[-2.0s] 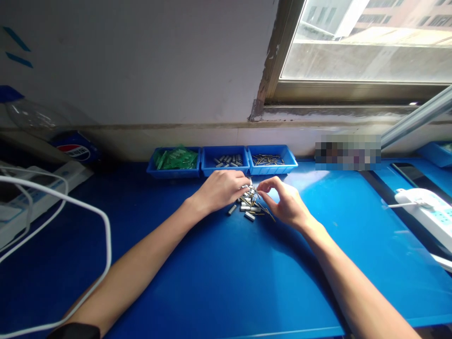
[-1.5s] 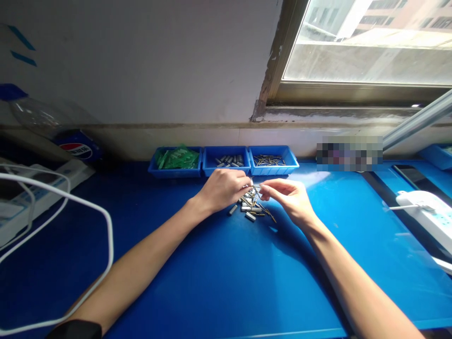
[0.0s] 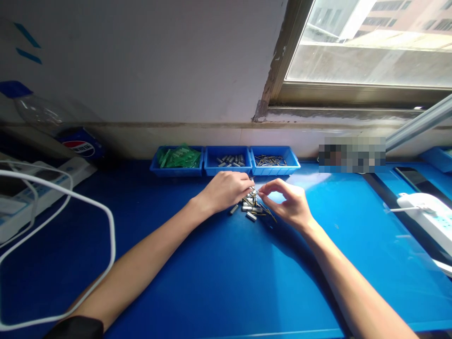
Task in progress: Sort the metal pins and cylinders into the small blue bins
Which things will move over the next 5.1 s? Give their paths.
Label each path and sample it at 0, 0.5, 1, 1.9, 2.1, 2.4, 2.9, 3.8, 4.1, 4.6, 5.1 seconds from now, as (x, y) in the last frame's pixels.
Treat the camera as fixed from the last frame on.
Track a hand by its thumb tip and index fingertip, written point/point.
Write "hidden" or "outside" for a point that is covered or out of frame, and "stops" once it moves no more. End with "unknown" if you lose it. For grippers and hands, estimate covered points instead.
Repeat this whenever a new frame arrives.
thin metal pin: (255, 192) (257, 191) (267, 159) hidden hidden hidden hidden hidden hidden hidden hidden
left hand: (250, 189)/(253, 189) (252, 187)/(248, 189) (252, 184)/(248, 184) (252, 185)/(250, 184) (252, 187)/(254, 180) (248, 186)/(248, 190) (248, 187)/(244, 191) (241, 185)/(242, 185) (242, 185)/(243, 185) (250, 187)/(255, 184) (252, 188)/(251, 191)
right hand: (263, 194)/(263, 193) (261, 192)/(260, 190) (270, 183)/(271, 167) (263, 190)/(259, 187) (262, 191)/(261, 188) (260, 195)/(267, 191) (261, 192)/(260, 188) (258, 193)/(257, 187) (261, 192)/(257, 191) (266, 192)/(267, 190) (266, 196)/(266, 194)

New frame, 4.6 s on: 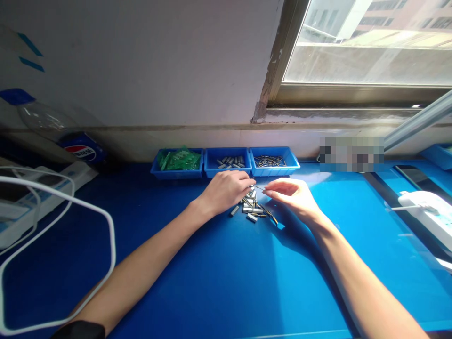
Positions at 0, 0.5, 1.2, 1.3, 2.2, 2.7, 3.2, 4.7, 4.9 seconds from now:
left hand: (250, 188)/(255, 184) (252, 189)/(251, 192) (234, 185)/(240, 189) (233, 184)/(239, 189) (245, 183)/(258, 173) (239, 184)/(246, 179) (229, 183)/(237, 183) (251, 185)/(258, 180) (236, 184)/(247, 184)
right hand: (266, 192)/(266, 190) (266, 197)/(266, 194) (273, 181)/(276, 164) (273, 180)/(275, 166) (261, 191)/(258, 180) (267, 184)/(264, 175) (268, 184)/(264, 174) (264, 187)/(261, 181) (268, 185)/(271, 167)

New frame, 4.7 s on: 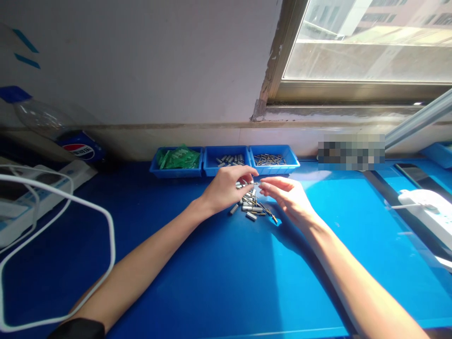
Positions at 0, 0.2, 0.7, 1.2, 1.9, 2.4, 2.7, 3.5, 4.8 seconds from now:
left hand: (250, 184)/(257, 179) (235, 183)/(246, 182) (228, 182)/(238, 183) (250, 179)/(251, 177) (246, 183)/(246, 183) (224, 184)/(230, 185) (224, 182)/(231, 181) (243, 180)/(249, 176) (228, 183)/(233, 187)
right hand: (263, 186)/(261, 180) (268, 183)/(270, 165) (264, 186)/(261, 173) (259, 189)/(259, 180) (265, 184)/(263, 178) (270, 181)/(268, 173) (268, 181)/(265, 177) (262, 187)/(260, 178) (265, 182)/(261, 180)

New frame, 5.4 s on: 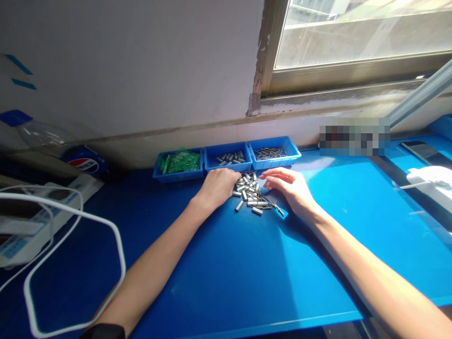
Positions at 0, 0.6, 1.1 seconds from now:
left hand: (231, 182)/(239, 183) (241, 177)/(253, 169) (249, 182)/(257, 174)
right hand: (266, 178)/(263, 176) (262, 180)/(259, 175) (257, 186)/(254, 180)

